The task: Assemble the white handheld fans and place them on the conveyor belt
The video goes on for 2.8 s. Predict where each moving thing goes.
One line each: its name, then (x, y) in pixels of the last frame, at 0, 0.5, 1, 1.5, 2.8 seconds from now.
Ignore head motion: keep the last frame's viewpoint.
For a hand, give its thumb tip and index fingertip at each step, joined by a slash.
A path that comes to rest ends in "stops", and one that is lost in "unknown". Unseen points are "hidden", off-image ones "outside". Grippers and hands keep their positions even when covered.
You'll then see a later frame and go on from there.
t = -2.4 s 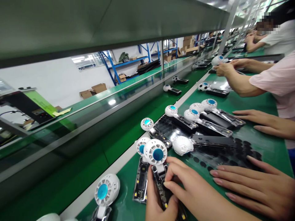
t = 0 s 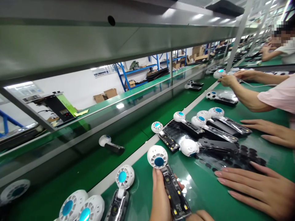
right hand: (241, 184)/(232, 184) (234, 188)/(227, 188) (169, 175)/(168, 180) (176, 177)/(172, 178) (174, 180)/(170, 185)

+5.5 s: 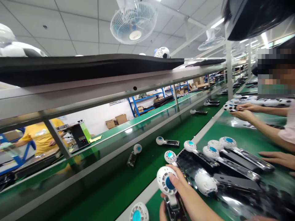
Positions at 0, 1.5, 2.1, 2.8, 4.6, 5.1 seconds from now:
white handheld fan with black handle: (172, 198) outside outside outside (111, 191) (111, 191)
white handheld fan with black handle: (177, 167) (177, 167) (177, 167) (177, 167) (181, 168) (179, 210)

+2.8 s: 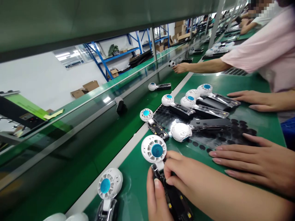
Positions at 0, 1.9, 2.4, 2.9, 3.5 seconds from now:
white handheld fan with black handle: (163, 174) (56, 177) stops
white handheld fan with black handle: (154, 124) (156, 124) (152, 165) (154, 165) (153, 162)
left hand: (154, 175)/(153, 167) (159, 119)/(157, 121) (145, 154)/(148, 152) (143, 161)/(145, 153) (147, 162)/(147, 153)

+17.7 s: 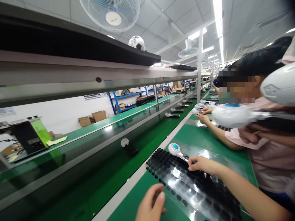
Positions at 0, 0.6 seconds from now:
white handheld fan with black handle: (189, 161) (164, 184)
left hand: (164, 182)/(164, 181) (163, 172)/(159, 170)
right hand: (186, 165)/(190, 168) (183, 199)/(187, 198)

